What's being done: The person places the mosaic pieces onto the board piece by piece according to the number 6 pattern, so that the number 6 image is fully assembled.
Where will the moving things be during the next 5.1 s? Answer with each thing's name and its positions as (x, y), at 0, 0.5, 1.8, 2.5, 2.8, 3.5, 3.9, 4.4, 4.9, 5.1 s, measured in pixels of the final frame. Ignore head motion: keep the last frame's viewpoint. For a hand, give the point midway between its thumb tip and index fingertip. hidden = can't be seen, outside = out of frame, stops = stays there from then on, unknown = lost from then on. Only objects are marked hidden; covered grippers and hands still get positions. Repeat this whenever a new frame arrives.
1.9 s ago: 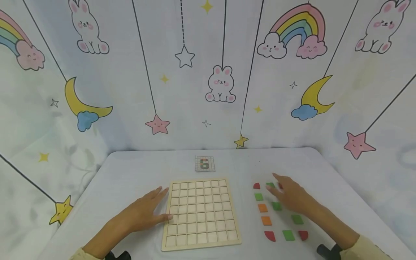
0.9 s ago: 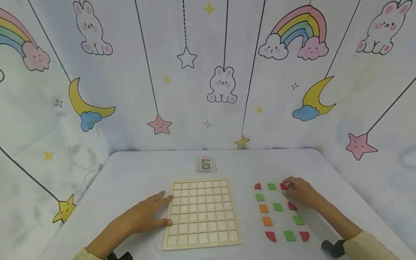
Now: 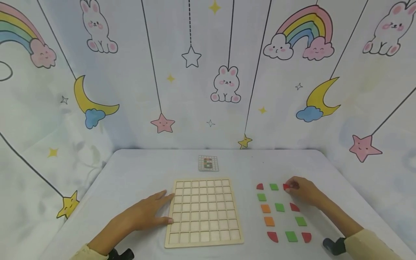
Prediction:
red quarter-circle tile: (287, 186) (276, 182) (217, 187) (211, 190) stops
right hand: (290, 189) (278, 186) (217, 190) (212, 194) (212, 193) (255, 180) (275, 184) (276, 188) stops

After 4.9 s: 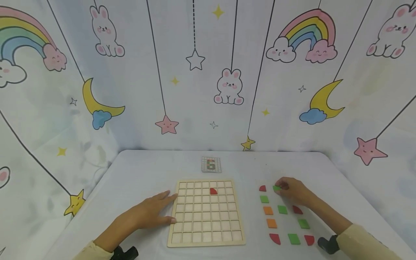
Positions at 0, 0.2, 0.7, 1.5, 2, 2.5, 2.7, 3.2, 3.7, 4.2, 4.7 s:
green square tile: (277, 188) (277, 188) (270, 186) (236, 181) (216, 185) (207, 191) stops
right hand: (278, 190) (278, 190) (270, 187) (237, 183) (216, 188) (207, 193) (207, 194) (206, 194) (207, 194) (229, 185) (262, 183)

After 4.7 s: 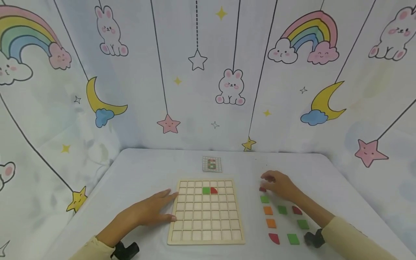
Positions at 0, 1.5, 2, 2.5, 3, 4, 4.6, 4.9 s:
red quarter-circle tile: (263, 189) (263, 187) (252, 184) (232, 183) (210, 184) (198, 189) stops
right hand: (263, 183) (264, 189) (253, 186) (233, 183) (211, 185) (198, 191) (199, 193) (206, 190)

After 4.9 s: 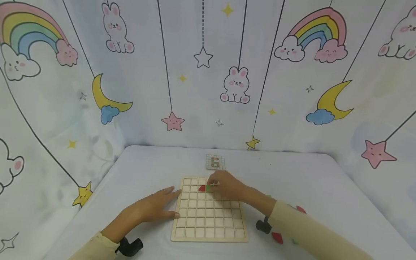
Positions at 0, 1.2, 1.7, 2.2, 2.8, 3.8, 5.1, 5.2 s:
green square tile: (268, 198) (268, 198) (269, 198) (266, 196) (245, 192) (205, 194) (201, 196) (201, 196)
right hand: (210, 188) (271, 197) (271, 200) (269, 200) (246, 194) (207, 196) (202, 198) (203, 198)

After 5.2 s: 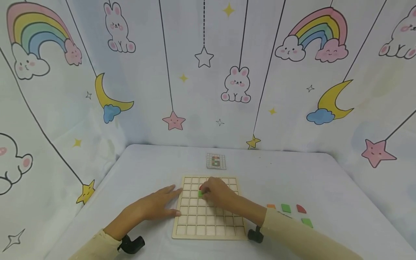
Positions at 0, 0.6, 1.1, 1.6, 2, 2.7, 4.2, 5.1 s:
red quarter-circle tile: (301, 209) (301, 209) (301, 209) (301, 209) (301, 209) (301, 207) (227, 195) (218, 201)
right hand: (203, 197) (234, 189) (281, 182) (300, 203) (300, 208) (301, 208) (226, 200) (218, 206)

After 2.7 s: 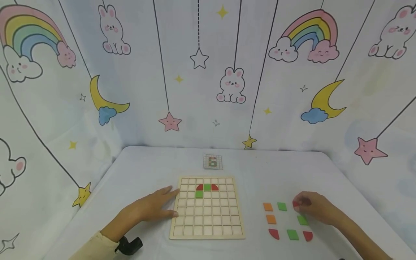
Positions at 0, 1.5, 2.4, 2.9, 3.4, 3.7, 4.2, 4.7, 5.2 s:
red quarter-circle tile: (296, 204) (224, 195) (215, 201) stops
right hand: (296, 206) (223, 200) (215, 206) (216, 207) (231, 198) (255, 194) (280, 200) (283, 208) (283, 207)

